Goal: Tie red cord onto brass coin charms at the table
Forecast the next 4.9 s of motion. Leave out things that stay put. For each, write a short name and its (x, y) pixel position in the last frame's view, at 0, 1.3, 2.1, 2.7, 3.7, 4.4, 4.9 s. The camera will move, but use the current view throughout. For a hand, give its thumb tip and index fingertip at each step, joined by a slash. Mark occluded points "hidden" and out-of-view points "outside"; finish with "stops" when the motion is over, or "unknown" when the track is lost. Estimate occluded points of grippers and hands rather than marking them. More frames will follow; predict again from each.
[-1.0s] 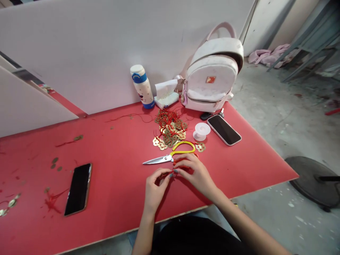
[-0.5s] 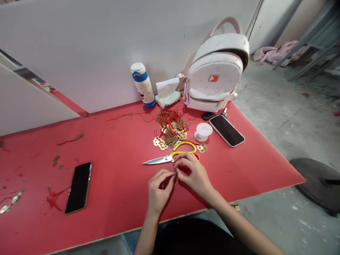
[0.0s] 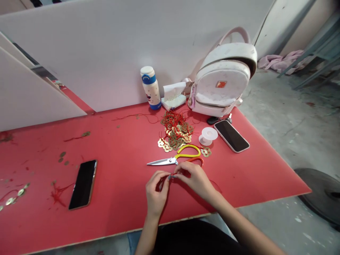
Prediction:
brass coin charm with red cord: (171, 176) (168, 174) (158, 176) (158, 176) (156, 182) stops
left hand: (168, 176)/(171, 177) (163, 175)/(164, 176) (154, 175)/(157, 175) (155, 174)/(158, 174) (153, 180)/(154, 179) (152, 179)/(156, 180) (150, 179)/(154, 179)
right hand: (174, 173)/(175, 175) (186, 171)/(189, 173) (164, 174)/(160, 175) (163, 174)/(162, 177) (161, 177)/(159, 178) (161, 177)/(159, 177) (159, 180)/(157, 182)

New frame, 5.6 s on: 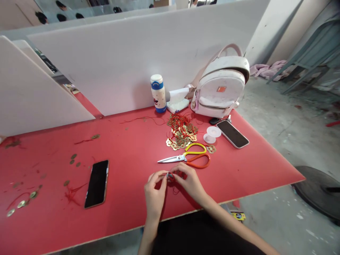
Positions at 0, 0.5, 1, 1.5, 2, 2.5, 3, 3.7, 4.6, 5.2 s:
brass coin charm with red cord: (170, 178) (173, 179) (173, 181) (177, 185) (190, 181) (188, 180) (181, 181) (180, 179) (177, 174) (175, 173)
left hand: (164, 176)/(167, 174) (169, 178)/(169, 177) (171, 179)/(170, 179) (179, 185)/(178, 185) (176, 177)/(176, 175) (185, 178)/(188, 177) (174, 176)/(176, 174) (176, 173)/(176, 174) (171, 169)/(173, 169) (170, 168)/(173, 166)
right hand: (172, 172)/(170, 175) (175, 175)/(174, 176) (174, 179)/(174, 178) (180, 183)/(177, 185) (186, 174)/(190, 174) (191, 177)/(189, 176) (185, 176)/(183, 177) (182, 173)/(180, 175) (179, 171)/(177, 171) (177, 171)/(176, 172)

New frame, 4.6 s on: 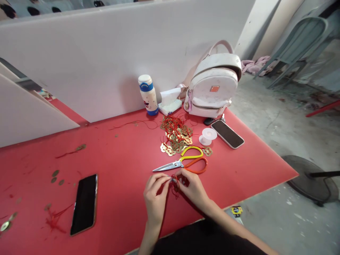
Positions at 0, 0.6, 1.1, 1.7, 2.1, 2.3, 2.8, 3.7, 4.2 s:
right hand: (176, 180)/(175, 181) (174, 180)/(174, 182) (174, 179)/(174, 182) (175, 178)/(173, 180) (176, 176)/(174, 178) (175, 177)/(173, 181) (179, 176)/(173, 173) (176, 177)/(173, 181) (176, 176)/(174, 179)

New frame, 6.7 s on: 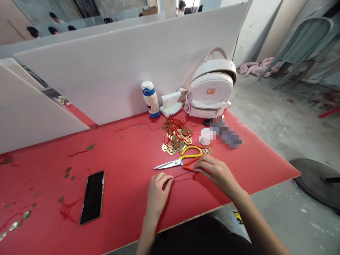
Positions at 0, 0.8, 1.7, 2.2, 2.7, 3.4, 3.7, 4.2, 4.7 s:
brass coin charm with red cord: (173, 181) (174, 177) (177, 178) (177, 178) (176, 181) (163, 181) (168, 181) (170, 184) (170, 186)
left hand: (172, 178)/(175, 180) (172, 174)/(175, 180) (176, 177)/(178, 179) (175, 176)/(175, 183) (174, 178)/(174, 185) (159, 178)/(159, 186) (166, 178)/(166, 186) (167, 179)/(168, 188) (171, 184)/(172, 191)
right hand: (196, 167)/(193, 170) (205, 159)/(200, 155) (178, 174)/(178, 176) (185, 172)/(182, 173) (181, 177)/(180, 180) (215, 152)/(213, 152) (178, 179)/(175, 178) (172, 190)/(172, 192) (170, 177)/(172, 183)

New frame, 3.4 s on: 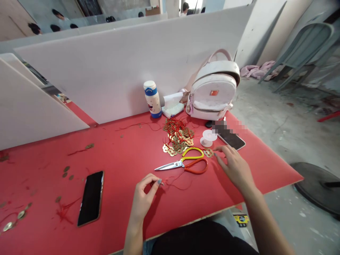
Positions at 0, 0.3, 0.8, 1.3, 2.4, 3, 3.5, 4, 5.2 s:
brass coin charm with red cord: (164, 183) (169, 183) (171, 185) (171, 187) (173, 184) (167, 179) (174, 181) (174, 181) (174, 185)
left hand: (160, 179)/(160, 187) (167, 180)/(167, 188) (168, 181)/(169, 189) (172, 186)/(173, 193) (170, 182)/(171, 188) (163, 176)/(165, 177) (171, 181)/(173, 181) (172, 183)/(176, 183) (171, 183)/(175, 185)
right hand: (217, 154)/(215, 154) (179, 181)/(176, 180) (173, 192)/(173, 194) (171, 178)/(173, 184) (173, 175)/(174, 185) (173, 184)/(169, 191) (183, 168)/(181, 179) (181, 170)/(177, 180) (174, 182)/(174, 184)

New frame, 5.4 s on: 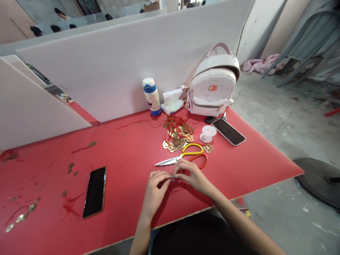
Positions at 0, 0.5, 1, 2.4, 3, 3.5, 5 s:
left hand: (170, 177)/(174, 179) (169, 177)/(172, 177) (169, 176)/(171, 177) (168, 171)/(167, 171) (172, 174)/(172, 174) (175, 175)/(171, 174) (162, 175)/(165, 178)
right hand: (174, 173)/(175, 177) (175, 174)/(173, 175) (192, 152)/(192, 154) (172, 184)/(173, 194) (173, 173)/(168, 170) (175, 168)/(177, 172) (170, 179)/(170, 183)

